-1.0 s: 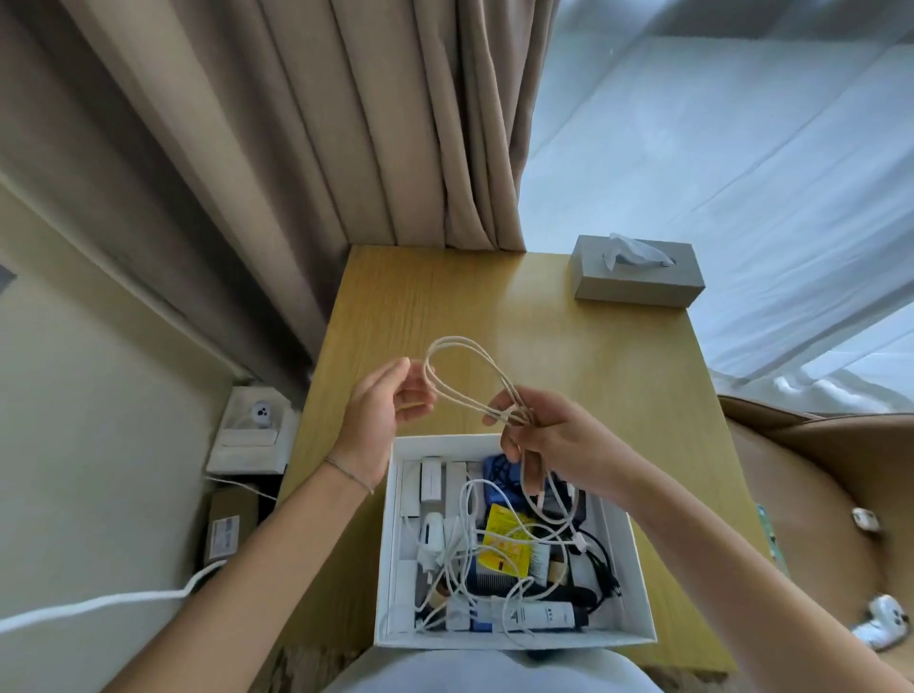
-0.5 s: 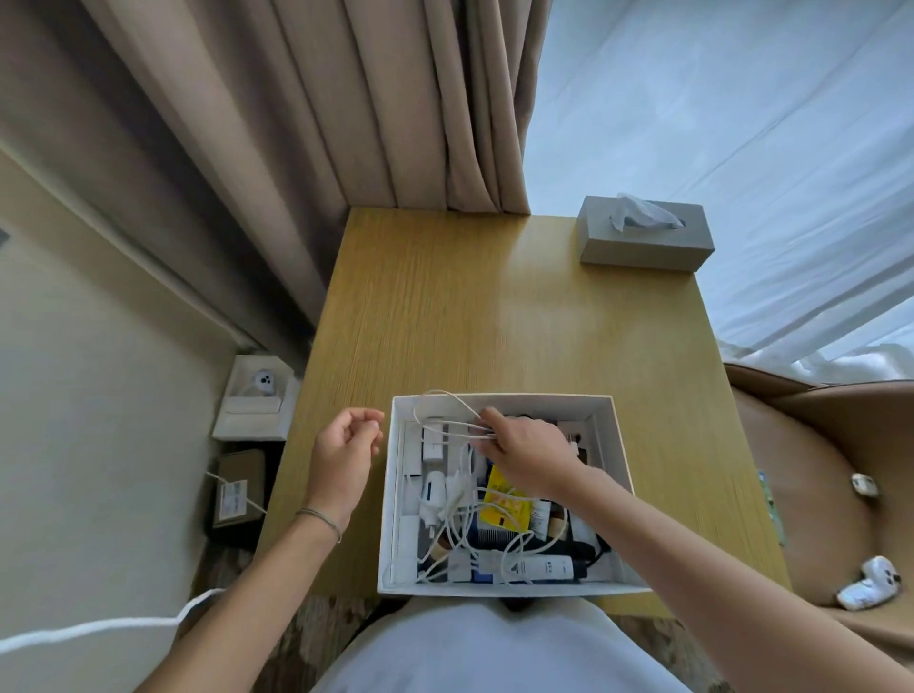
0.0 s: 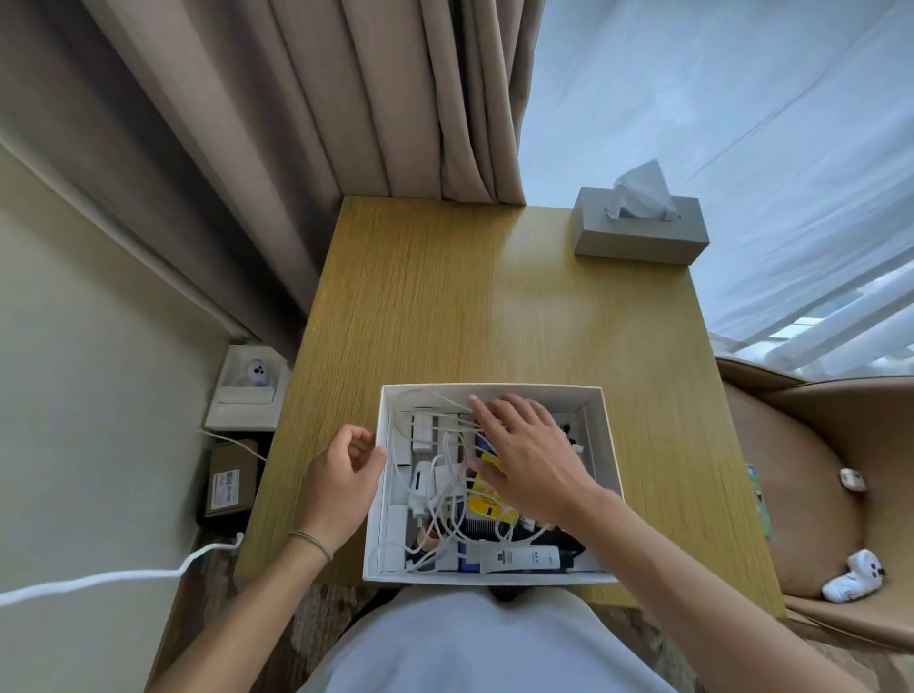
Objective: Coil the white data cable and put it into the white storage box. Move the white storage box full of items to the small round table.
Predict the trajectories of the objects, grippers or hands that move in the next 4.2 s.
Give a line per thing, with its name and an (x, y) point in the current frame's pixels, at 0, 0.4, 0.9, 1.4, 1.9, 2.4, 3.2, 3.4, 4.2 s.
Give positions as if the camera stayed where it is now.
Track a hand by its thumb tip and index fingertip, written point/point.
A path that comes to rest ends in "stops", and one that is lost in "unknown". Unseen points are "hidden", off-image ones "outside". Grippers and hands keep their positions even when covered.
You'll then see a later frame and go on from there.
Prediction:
white storage box full of items: (493, 484) (498, 483) (503, 482) (548, 560) outside hidden hidden hidden hidden
left hand: (382, 445)/(379, 447) (388, 459)/(361, 496) (386, 440)/(361, 470) (458, 435)/(419, 454) outside outside unknown
right hand: (473, 454)/(476, 395) (592, 461)/(626, 492) (624, 473)/(638, 513) (711, 660)/outside outside unknown

